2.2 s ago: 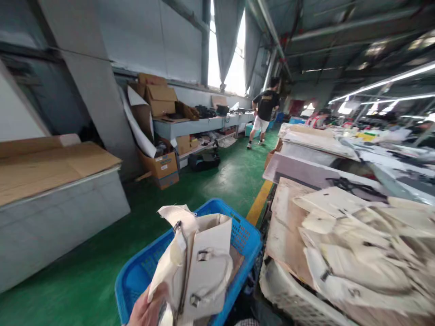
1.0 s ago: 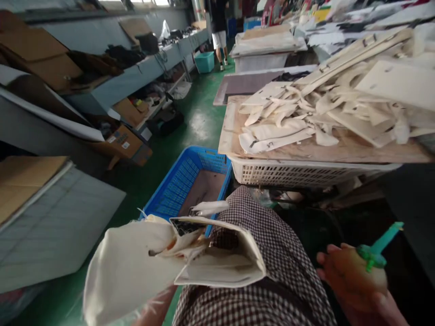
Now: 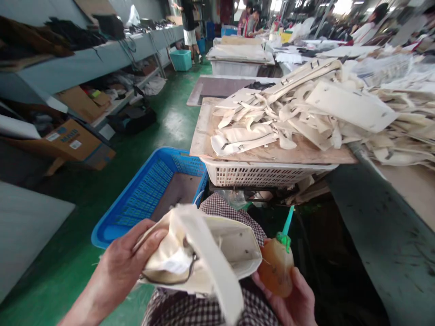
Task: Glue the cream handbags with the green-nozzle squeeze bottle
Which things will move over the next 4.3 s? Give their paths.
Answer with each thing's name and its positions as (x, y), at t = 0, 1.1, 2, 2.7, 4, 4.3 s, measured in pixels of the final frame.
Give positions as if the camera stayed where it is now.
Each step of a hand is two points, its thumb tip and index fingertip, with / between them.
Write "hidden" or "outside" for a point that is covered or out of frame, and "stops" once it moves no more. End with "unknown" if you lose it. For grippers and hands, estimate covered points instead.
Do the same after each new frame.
cream handbag: (197, 254) (169, 243) (196, 236) (198, 242) stops
green-nozzle glue squeeze bottle: (277, 265) (265, 271) (298, 244) (279, 224) (274, 231) (273, 229)
left hand: (168, 222)/(162, 233) (215, 247)/(247, 242) (196, 195)/(199, 198) (209, 197)/(212, 203) stops
right hand: (294, 264)/(269, 242) (293, 308)/(253, 246) (305, 237)/(294, 225) (276, 227)/(280, 208) (272, 238)/(270, 217) (272, 237)/(271, 215)

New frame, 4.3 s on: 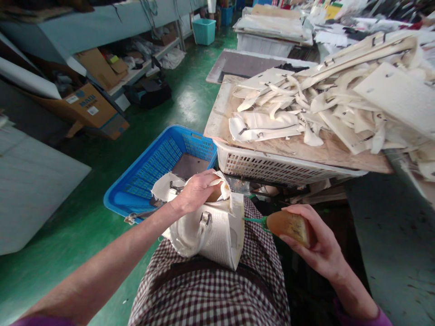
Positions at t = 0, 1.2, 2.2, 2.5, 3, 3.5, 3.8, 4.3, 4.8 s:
cream handbag: (205, 224) (207, 223) (185, 220) (190, 214) (194, 206) (194, 208) (196, 210) (191, 217) (191, 217)
green-nozzle glue squeeze bottle: (287, 226) (287, 211) (293, 225) (283, 216) (273, 207) (272, 212) (273, 214) (279, 225) (276, 223)
left hand: (221, 182)/(225, 189) (218, 182)/(219, 191) (191, 235)/(206, 233) (203, 232)/(213, 227) (206, 222)/(205, 224) (206, 223)/(205, 228) (207, 227)/(211, 230) (198, 234)/(204, 233) (201, 236)/(205, 238)
right hand: (284, 235)/(287, 212) (281, 216)/(291, 199) (296, 226)/(298, 211) (282, 217)/(288, 203) (269, 215)/(273, 198) (270, 219)/(272, 202) (270, 221)/(272, 204) (277, 226)/(282, 213) (274, 225)/(279, 213)

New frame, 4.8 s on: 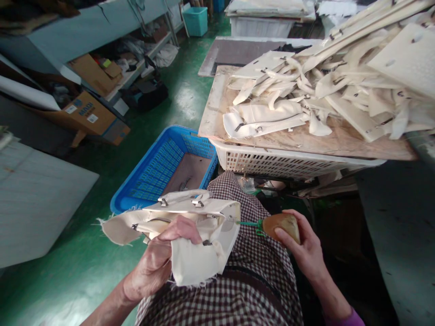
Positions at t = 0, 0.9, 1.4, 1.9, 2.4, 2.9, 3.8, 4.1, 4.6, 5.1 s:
green-nozzle glue squeeze bottle: (280, 227) (281, 257) (282, 258) (284, 243) (282, 247) (282, 244) (284, 230) (281, 230) (280, 235) (282, 248)
left hand: (194, 252)/(199, 253) (195, 250)/(199, 242) (196, 245)/(199, 240) (193, 241)/(202, 242) (195, 239)/(203, 242) (197, 241)/(202, 243) (201, 244)/(205, 244) (203, 250)/(206, 243) (197, 238)/(205, 240) (201, 245)/(207, 251)
right hand: (278, 229)/(284, 215) (281, 256)/(279, 238) (282, 257)/(281, 238) (281, 243)/(287, 228) (280, 246)/(282, 228) (280, 242)/(283, 227) (281, 231)/(287, 217) (280, 232)/(288, 219) (278, 234)/(285, 221) (282, 244)/(280, 230)

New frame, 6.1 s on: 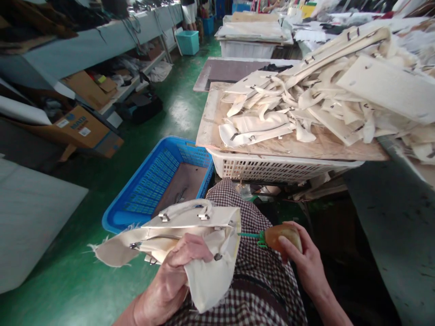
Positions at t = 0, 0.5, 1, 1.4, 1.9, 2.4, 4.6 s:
cream handbag: (185, 246) (187, 243) (187, 239) (184, 233) (174, 227) (154, 181) (167, 248)
green-nozzle glue squeeze bottle: (281, 239) (280, 241) (281, 255) (305, 252) (316, 253) (322, 235) (273, 193)
left hand: (200, 265)/(213, 266) (204, 257)/(213, 260) (204, 254)/(213, 254) (203, 241)/(210, 247) (185, 228)/(189, 225) (92, 145)/(108, 138) (216, 226)/(221, 228)
right hand: (282, 236)/(285, 226) (279, 237)/(281, 226) (283, 249)/(278, 236) (311, 242)/(290, 236) (328, 248)/(304, 233) (342, 232)/(302, 214) (294, 193)/(279, 194)

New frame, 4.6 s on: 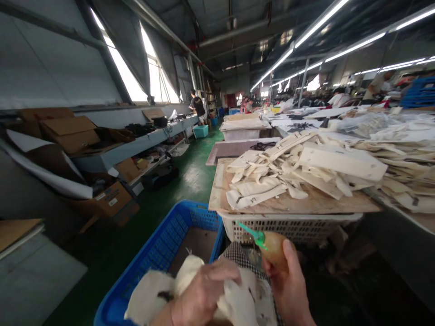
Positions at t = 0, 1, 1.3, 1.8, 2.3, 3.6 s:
cream handbag: (200, 294) (223, 308) stops
green-nozzle glue squeeze bottle: (275, 248) (309, 296) (301, 288) (307, 307) (307, 297) outside
left hand: (233, 275)/(236, 279) (241, 257)/(237, 260) (243, 257)/(241, 260) stops
right hand: (289, 247)/(280, 249) (306, 301)/(306, 272) (297, 295)/(297, 266) (306, 318)/(298, 282) (306, 304)/(301, 273) outside/(314, 303)

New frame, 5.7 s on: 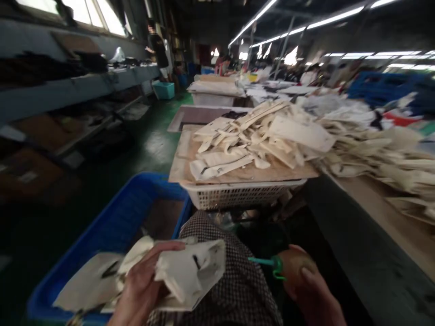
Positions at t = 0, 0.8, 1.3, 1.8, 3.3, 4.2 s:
cream handbag: (160, 276) (153, 290) (153, 289) (156, 289) stops
green-nozzle glue squeeze bottle: (296, 269) (257, 254) (259, 255) (259, 261) (266, 267) (264, 275)
left hand: (169, 255)/(182, 252) (165, 286)/(177, 275) (167, 283)/(182, 274) (173, 274)/(183, 273) (170, 285)/(186, 282) (177, 282)/(187, 282)
right hand: (305, 270)/(291, 252) (256, 258)/(261, 238) (257, 259)/(260, 239) (257, 266)/(258, 246) (264, 264)/(265, 249) (261, 273)/(265, 257)

